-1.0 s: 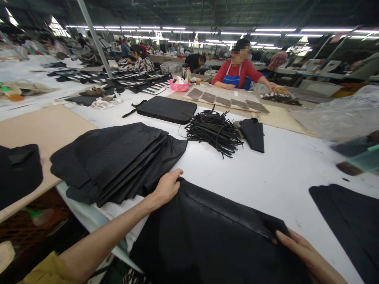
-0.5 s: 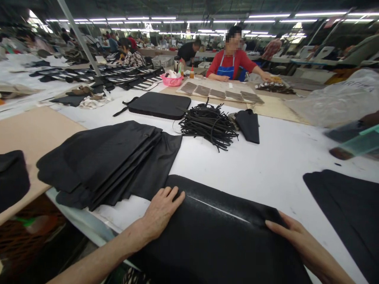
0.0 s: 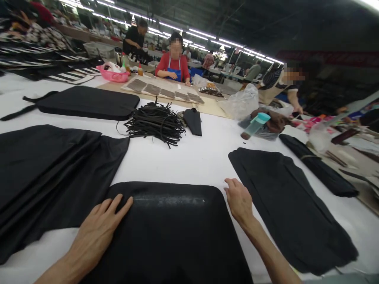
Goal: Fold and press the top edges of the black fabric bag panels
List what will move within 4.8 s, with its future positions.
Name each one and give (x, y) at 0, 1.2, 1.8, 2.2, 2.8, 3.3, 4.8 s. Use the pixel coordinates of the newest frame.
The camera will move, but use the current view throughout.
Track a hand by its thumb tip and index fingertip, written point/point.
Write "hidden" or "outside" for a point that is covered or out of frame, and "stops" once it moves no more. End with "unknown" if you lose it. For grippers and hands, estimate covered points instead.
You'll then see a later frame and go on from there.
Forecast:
thin black strip: hidden hidden (172, 132) (198, 160) (165, 216) (161, 237) (171, 203)
thin black strip: hidden hidden (166, 140) (181, 162) (134, 191) (50, 243) (50, 243)
right hand: (225, 188)/(221, 184) (161, 141)/(164, 139) (172, 138)/(173, 143) (200, 169)/(202, 179) (180, 234)/(179, 248) (187, 238)/(187, 244) (205, 202)/(209, 216)

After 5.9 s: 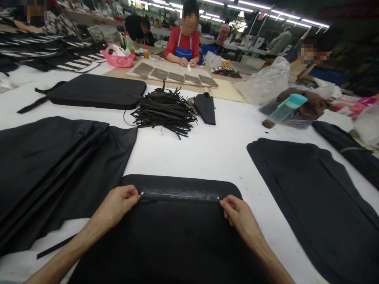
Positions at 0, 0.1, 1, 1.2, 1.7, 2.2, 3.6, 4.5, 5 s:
thin black strip: (180, 200) (180, 200) (179, 201) (179, 201) (179, 200) (181, 200) (178, 200) (191, 196) (191, 196)
thin black strip: (62, 245) (62, 245) (62, 245) (62, 245) (62, 245) (62, 245) (62, 245) (126, 250) (170, 234)
left hand: (140, 195)/(135, 203) (140, 195)/(134, 203) (140, 196)/(134, 204) (140, 196)/(133, 204) (136, 196)/(131, 198) (118, 208)/(126, 205) (147, 215)/(168, 199) (155, 204)/(161, 208) (157, 236)/(156, 237)
right hand: (221, 201)/(225, 212) (221, 201)/(224, 213) (222, 201)/(224, 212) (222, 201)/(224, 211) (221, 200)/(226, 208) (220, 201)/(226, 210) (187, 215)/(177, 199) (179, 255)/(176, 225) (199, 218)/(198, 229)

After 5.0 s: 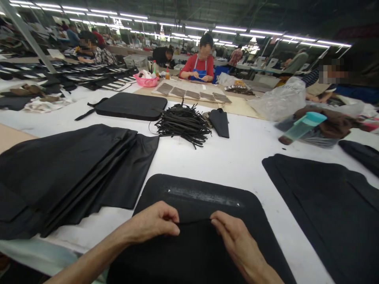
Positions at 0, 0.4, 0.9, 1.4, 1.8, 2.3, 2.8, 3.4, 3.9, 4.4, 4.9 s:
thin black strip: (192, 222) (205, 200) (205, 193) (205, 192) (206, 193) stops
left hand: (179, 227)/(177, 229) (173, 193)/(174, 198) (170, 184)/(169, 187) (167, 184)/(167, 187) (169, 185)/(169, 189) (167, 185)/(168, 188) (169, 190)/(172, 194) (167, 200)/(178, 189) (162, 200)/(176, 191) stops
right hand: (215, 219)/(214, 230) (237, 210)/(241, 224) (239, 199)/(243, 211) (239, 198)/(243, 207) (241, 198)/(243, 207) (241, 197)/(243, 206) (243, 193)/(245, 203) (240, 197)/(243, 206) (241, 198)/(242, 206) stops

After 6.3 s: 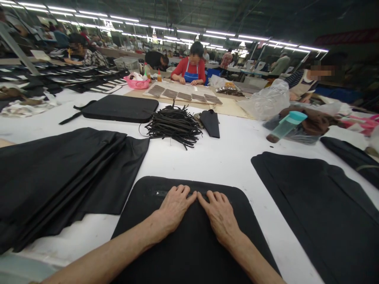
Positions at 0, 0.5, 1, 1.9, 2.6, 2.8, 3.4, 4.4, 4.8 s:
black fabric bag panel with slit: (191, 233) (191, 233) (184, 238) (187, 238) (188, 239) (189, 236) (190, 239) (188, 244) (190, 243)
left hand: (182, 210)/(197, 194) (148, 200)/(161, 190) (165, 211)/(176, 205) (186, 238)/(196, 221) (199, 208)/(205, 210) (200, 209)/(206, 211) (202, 210)/(206, 215) (161, 204)/(167, 206) (172, 207)/(180, 206)
right hand: (212, 206)/(199, 193) (240, 212)/(226, 202) (215, 198)/(209, 193) (205, 179)/(204, 184) (207, 191)/(207, 182) (223, 194)/(216, 186) (232, 189)/(224, 180) (207, 214)/(204, 216) (191, 209)/(187, 210)

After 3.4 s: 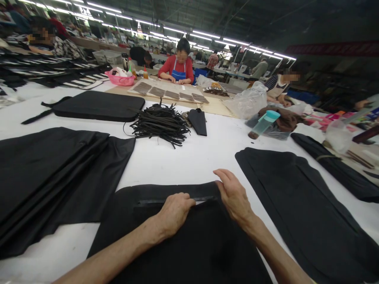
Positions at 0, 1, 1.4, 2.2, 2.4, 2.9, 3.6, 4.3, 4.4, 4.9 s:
black fabric bag panel with slit: (178, 237) (177, 242) (179, 240) (180, 242) (180, 242) (179, 244) (176, 244) (176, 242) (176, 243) (175, 239)
left hand: (188, 207)/(193, 210) (146, 205)/(153, 207) (158, 206)/(167, 205) (161, 209)/(164, 212) (160, 214)/(166, 215) (161, 217)/(168, 214) (142, 216)/(157, 213) (143, 215)/(157, 212) (145, 217)/(156, 213) (147, 216)/(153, 213)
right hand: (216, 183)/(209, 175) (194, 210)/(191, 212) (178, 207)/(174, 208) (179, 209)/(177, 210) (179, 210)/(176, 211) (180, 214)/(174, 210) (215, 216)/(205, 210) (229, 219)/(218, 207) (231, 218)/(219, 207) (220, 206)/(216, 212)

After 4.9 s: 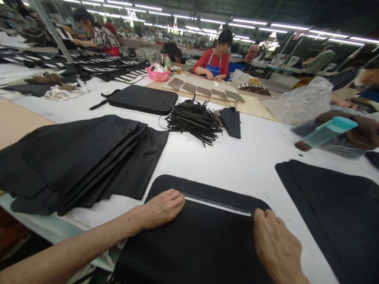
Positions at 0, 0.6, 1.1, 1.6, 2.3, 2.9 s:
black fabric bag panel with slit: (200, 237) (206, 232) (206, 231) (205, 239) (206, 237) (207, 230)
left hand: (179, 207)/(184, 206) (169, 200)/(175, 199) (165, 202)/(175, 197) (158, 202)/(179, 198) (163, 192)/(174, 191) (176, 190)/(180, 194)
right hand: (257, 220)/(252, 225) (192, 209)/(183, 200) (187, 208)/(177, 197) (191, 218)/(186, 202) (259, 229)/(248, 219) (192, 197)/(190, 197)

